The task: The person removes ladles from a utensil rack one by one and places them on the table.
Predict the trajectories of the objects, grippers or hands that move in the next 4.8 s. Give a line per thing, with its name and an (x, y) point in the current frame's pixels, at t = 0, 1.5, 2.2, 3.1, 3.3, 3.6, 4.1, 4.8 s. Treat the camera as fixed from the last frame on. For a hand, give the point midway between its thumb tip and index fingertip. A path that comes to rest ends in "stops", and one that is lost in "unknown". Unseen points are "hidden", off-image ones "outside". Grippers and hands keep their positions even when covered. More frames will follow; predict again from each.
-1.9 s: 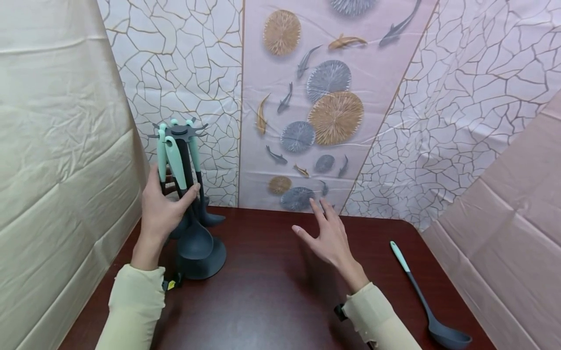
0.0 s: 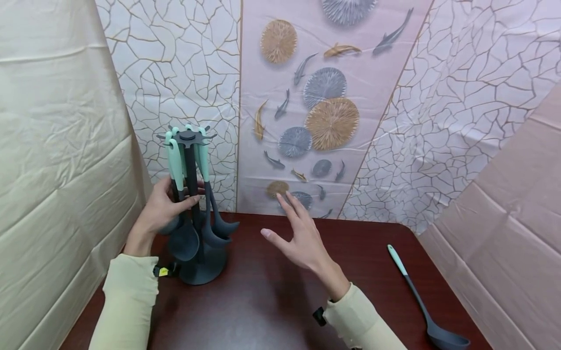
gray ladle with mint handle: (208, 193) (210, 191) (211, 191) (211, 191) (211, 191) (212, 191) (211, 194) (219, 189)
right hand: (277, 211) (237, 170) (222, 166) (216, 172) (216, 173) (217, 175) (217, 175) (218, 170)

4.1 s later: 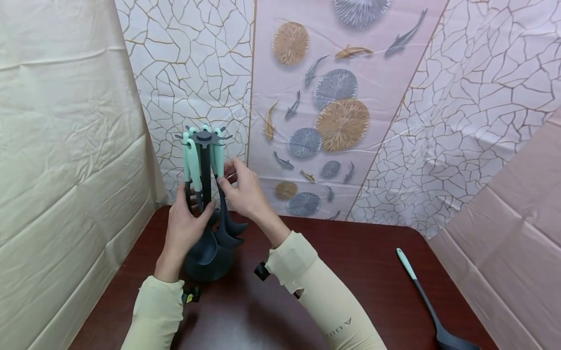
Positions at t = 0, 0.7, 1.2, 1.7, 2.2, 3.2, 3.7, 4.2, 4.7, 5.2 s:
gray ladle with mint handle: (222, 193) (229, 188) (233, 187) (236, 185) (238, 183) (242, 182) (244, 182) (247, 182) (251, 183) (255, 183)
right hand: (228, 174) (229, 170) (232, 167) (235, 164) (237, 163) (241, 162) (243, 161) (247, 161) (250, 161) (255, 161)

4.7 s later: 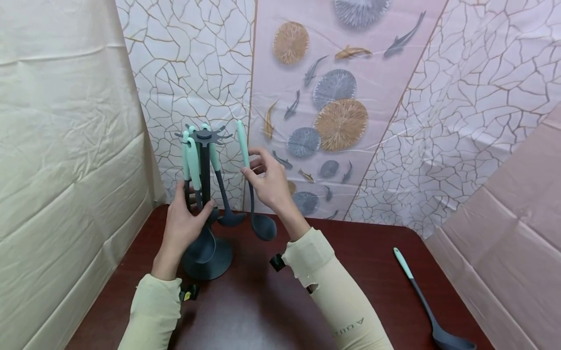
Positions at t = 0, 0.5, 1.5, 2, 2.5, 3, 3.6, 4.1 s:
gray ladle with mint handle: (250, 182) (254, 182) (272, 181) (276, 184) (284, 188) (291, 193) (303, 199) (311, 203)
right hand: (250, 160) (255, 160) (275, 156) (277, 159) (285, 163) (291, 168) (302, 173) (311, 179)

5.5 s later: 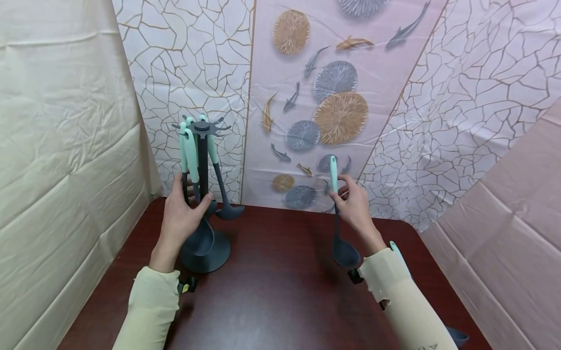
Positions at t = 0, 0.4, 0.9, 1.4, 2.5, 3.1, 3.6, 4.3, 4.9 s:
gray ladle with mint handle: (337, 210) (341, 214) (349, 224) (355, 231) (371, 247) (379, 257) (383, 265) (388, 275) (390, 281)
right hand: (337, 183) (342, 187) (351, 196) (356, 204) (371, 219) (377, 229) (381, 239) (386, 250) (386, 255)

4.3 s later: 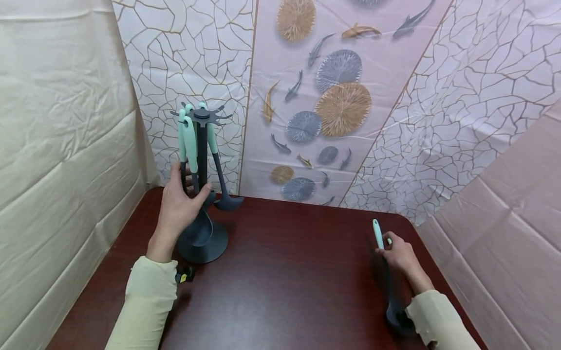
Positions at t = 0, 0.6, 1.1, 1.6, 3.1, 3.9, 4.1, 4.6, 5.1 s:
gray ladle with mint handle: (386, 268) (387, 275) stops
right hand: (384, 243) (383, 249) (387, 255) (387, 259) (384, 258) (362, 225) (352, 221) (339, 215) (324, 208)

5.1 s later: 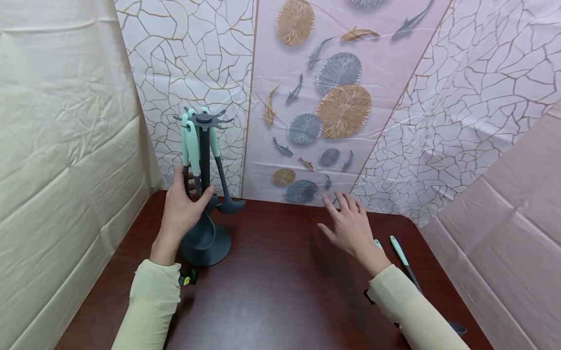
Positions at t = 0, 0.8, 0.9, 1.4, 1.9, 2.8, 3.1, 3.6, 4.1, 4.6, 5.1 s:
right hand: (326, 209) (307, 199) (304, 198) (287, 190) (274, 184) (249, 168) (243, 165) (229, 155) (220, 147) (222, 143) (226, 142)

